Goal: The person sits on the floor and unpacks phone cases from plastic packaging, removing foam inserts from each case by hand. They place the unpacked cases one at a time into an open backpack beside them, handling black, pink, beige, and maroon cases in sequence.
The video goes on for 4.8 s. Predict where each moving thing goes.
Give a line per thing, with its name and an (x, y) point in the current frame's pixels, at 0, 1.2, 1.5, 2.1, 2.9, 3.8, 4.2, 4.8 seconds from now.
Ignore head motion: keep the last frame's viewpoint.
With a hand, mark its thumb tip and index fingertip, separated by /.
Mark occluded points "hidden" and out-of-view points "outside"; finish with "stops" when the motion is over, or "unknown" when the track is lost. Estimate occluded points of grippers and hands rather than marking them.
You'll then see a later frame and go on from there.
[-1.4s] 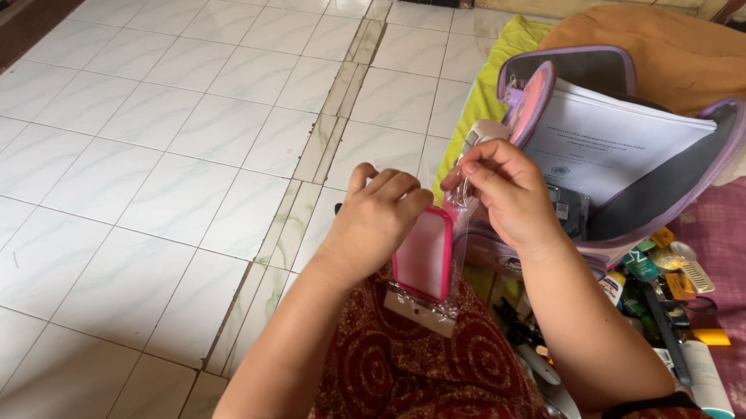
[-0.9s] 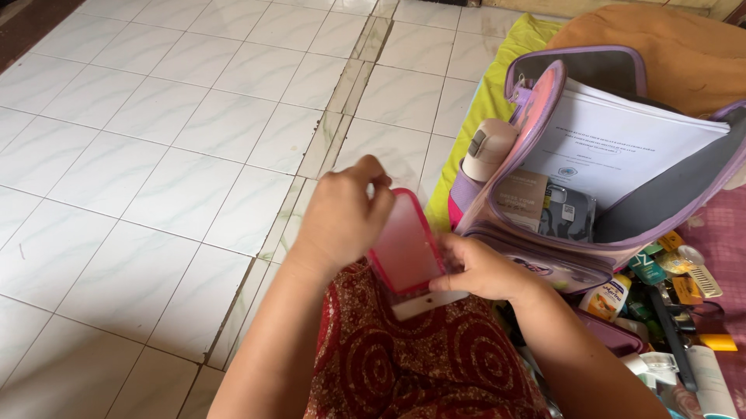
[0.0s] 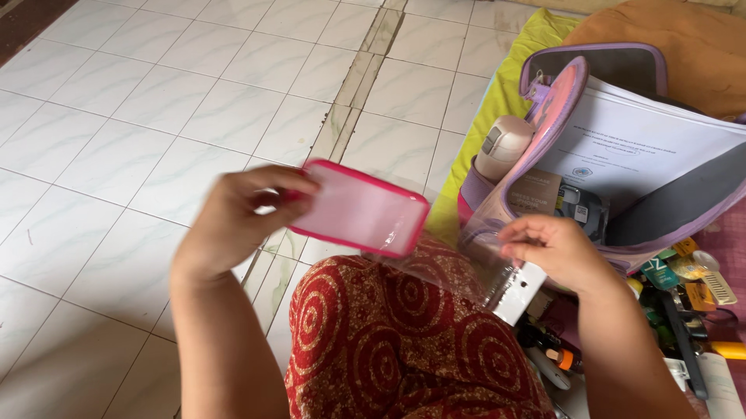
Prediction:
pink phone case: (357, 208) (422, 214) (416, 217) (418, 229) (455, 187) (456, 217) (463, 211) (467, 205)
white foam insert: (357, 208) hidden hidden hidden (342, 225) (394, 203) (399, 207) (395, 241)
clear plastic sleeve with white header: (459, 262) (434, 347) stops
left hand: (302, 204)/(312, 192) (376, 199)/(418, 178) (366, 190)/(416, 176) (379, 198)/(429, 185) (321, 201)/(349, 166) (405, 222)/(416, 212) (423, 230)/(427, 216) (404, 211)/(404, 199)
right hand: (507, 253)/(501, 240) (444, 253)/(469, 217) (431, 254)/(458, 226) (435, 266)/(444, 236) (483, 221)/(472, 195) (447, 233)/(462, 185) (454, 219)/(466, 187) (479, 212)/(486, 184)

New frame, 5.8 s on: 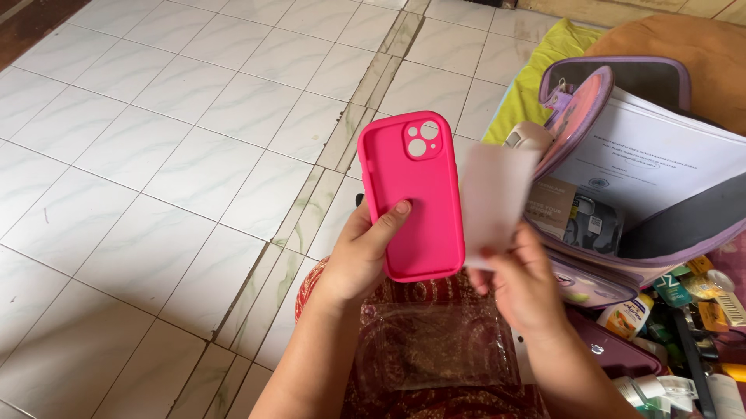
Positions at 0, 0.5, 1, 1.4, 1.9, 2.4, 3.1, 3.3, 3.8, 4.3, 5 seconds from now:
pink phone case: (413, 196) (367, 207) (363, 214) (375, 208) (425, 192) (434, 190) (437, 193) (438, 194) (433, 195) (444, 181) (443, 181)
white foam insert: (498, 206) (532, 190) (530, 191) (528, 192) (535, 189) (517, 208) (422, 315) (428, 323) (417, 330) (461, 246) (445, 285)
left hand: (402, 203)/(417, 192) (381, 204)/(429, 195) (341, 178)/(450, 225) (381, 215)/(428, 216) (399, 201)/(400, 189) (412, 207)/(406, 188) (386, 193)/(394, 186) (382, 193)/(395, 190) (391, 194)/(398, 182) (405, 213)/(413, 198) (414, 214)/(405, 202)
right hand: (489, 251)/(488, 229) (521, 240)/(525, 216) (523, 239)/(524, 211) (522, 239)/(523, 214) (524, 239)/(525, 212) (511, 247)/(506, 216) (460, 294)/(445, 276) (461, 298)/(447, 280) (458, 304)/(443, 283) (472, 276)/(465, 245) (471, 266)/(455, 259)

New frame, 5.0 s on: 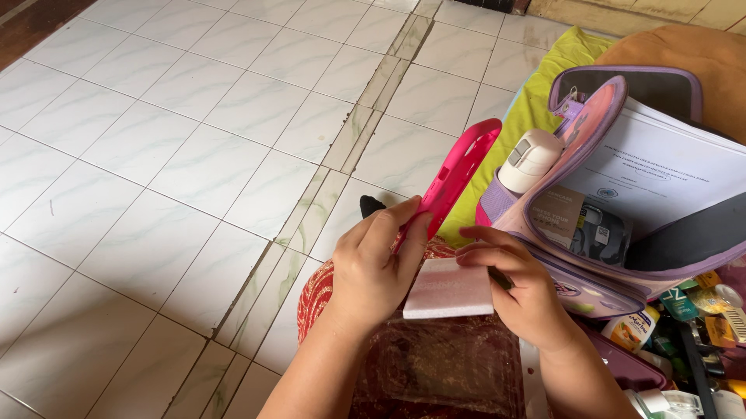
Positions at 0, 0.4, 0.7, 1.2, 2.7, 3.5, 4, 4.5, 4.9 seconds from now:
pink phone case: (452, 184) (451, 186) (455, 192) (422, 180) (450, 237) (514, 173) (565, 169) (602, 167) (513, 296)
white foam insert: (450, 289) (484, 279) (476, 268) (476, 195) (451, 237) (514, 173) (565, 169) (602, 167) (519, 301)
clear plastic sleeve with white header: (452, 367) (452, 367) (452, 367) (452, 367) (452, 367) (452, 367) (462, 352) (414, 223) (354, 184)
left hand: (422, 217)/(413, 205) (418, 212)/(408, 192) (415, 210)/(406, 191) (407, 203)/(410, 181) (444, 210)/(440, 203) (436, 264)/(427, 240) (457, 413)/(490, 318) (423, 239)/(393, 192) (398, 185)/(311, 177)
right hand: (477, 271)/(461, 263) (466, 280)/(464, 264) (469, 281)/(464, 264) (484, 237)/(510, 195) (483, 187)/(476, 183) (503, 215)/(512, 178) (544, 216)/(561, 180) (581, 223)/(599, 184) (502, 336)/(487, 295)

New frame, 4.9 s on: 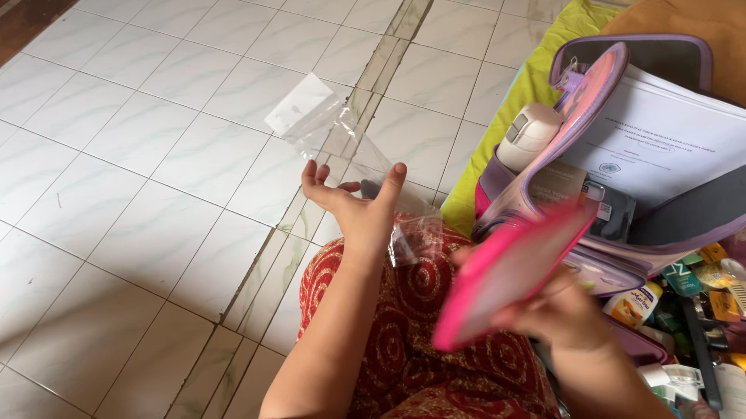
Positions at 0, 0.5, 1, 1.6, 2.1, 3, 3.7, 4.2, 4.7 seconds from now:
pink phone case: (515, 275) (410, 293) (520, 193) (549, 186) (551, 180) (502, 243) (498, 256) (484, 245) (457, 208)
white foam insert: (521, 279) (523, 230) (525, 196) (554, 188) (553, 182) (502, 243) (498, 256) (484, 245) hidden
clear plastic sleeve with white header: (353, 165) (355, 159) (411, 190) (453, 204) (445, 183) (409, 183) (403, 188) (407, 208) (457, 217)
left hand: (399, 168)/(311, 162) (388, 154)/(305, 164) (452, 231)/(428, 193) (483, 229)/(463, 214) (456, 216)/(451, 212) (439, 213)/(441, 189) (448, 226)/(451, 212) (456, 229)/(452, 223) (447, 196)/(443, 195)
right hand: (504, 315)/(488, 274) (442, 283)/(434, 264) (513, 226)/(510, 208) (540, 221)/(520, 203) (546, 215)/(533, 197) (523, 271)/(516, 254) (509, 265)/(504, 237) (509, 260)/(516, 212) (469, 259)/(521, 195)

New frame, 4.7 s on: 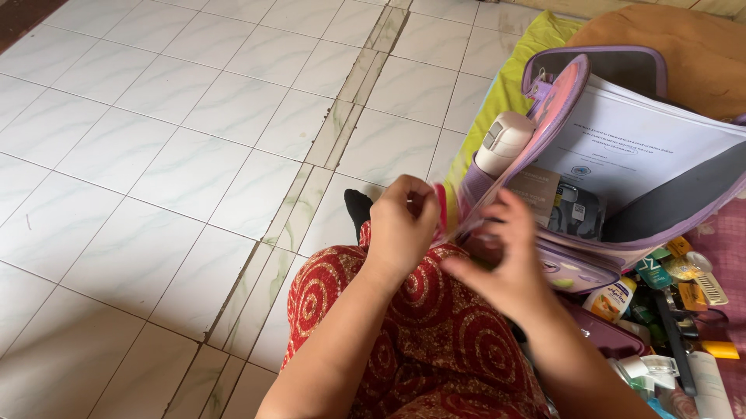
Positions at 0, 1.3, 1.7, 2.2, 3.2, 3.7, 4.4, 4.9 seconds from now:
pink phone case: (441, 209) (448, 279) (449, 275) (442, 254) (438, 246) (443, 245) (465, 194) (632, 162)
white foam insert: hidden (448, 281) (450, 277) (442, 257) (438, 249) (443, 247) hidden hidden
clear plastic sleeve with white header: (441, 216) (448, 289) (450, 285) (440, 265) (436, 256) (443, 255) (468, 176) (647, 147)
left hand: (431, 198)/(427, 197) (424, 212)/(437, 210) (407, 211)/(428, 222) (433, 227)/(425, 212) (421, 213)/(418, 215) (405, 206)/(418, 207) (447, 239)/(456, 180) (525, 195)/(523, 163)
right hand: (454, 259)/(500, 195) (481, 218)/(473, 209) (484, 219)/(478, 219) (458, 224)/(485, 191) (478, 220)/(485, 218) (491, 216)/(491, 210) (534, 255)/(532, 228) (643, 182)/(662, 148)

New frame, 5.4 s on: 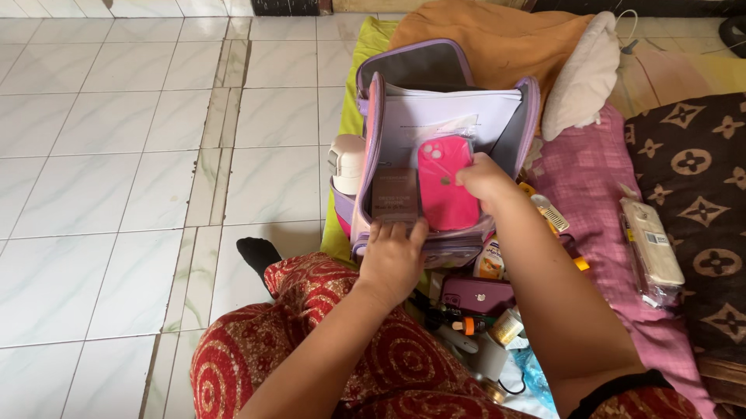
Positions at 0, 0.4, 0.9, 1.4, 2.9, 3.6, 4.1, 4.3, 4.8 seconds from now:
pink phone case: (448, 183) (444, 194) (443, 197) (444, 188) (449, 184) (442, 184) (448, 173) (460, 180) (460, 180)
clear plastic sleeve with white header: (448, 172) (444, 185) (444, 190) (444, 183) (449, 181) (442, 180) (448, 170) (458, 175) (458, 175)
left hand: (419, 254)/(419, 223) (413, 255)/(423, 228) (432, 243)/(415, 237) (432, 208)/(437, 180) (435, 212)/(436, 168) (415, 200)/(414, 167) (416, 199)/(424, 168) (445, 212)/(448, 171) (483, 204)/(490, 171)
right hand: (456, 179)/(452, 173) (452, 185)/(461, 178) (443, 194)/(477, 179) (446, 207)/(470, 183) (438, 209)/(440, 181) (437, 214)/(431, 177) (441, 190)/(432, 170) (489, 195)/(479, 184) (630, 252)/(658, 236)

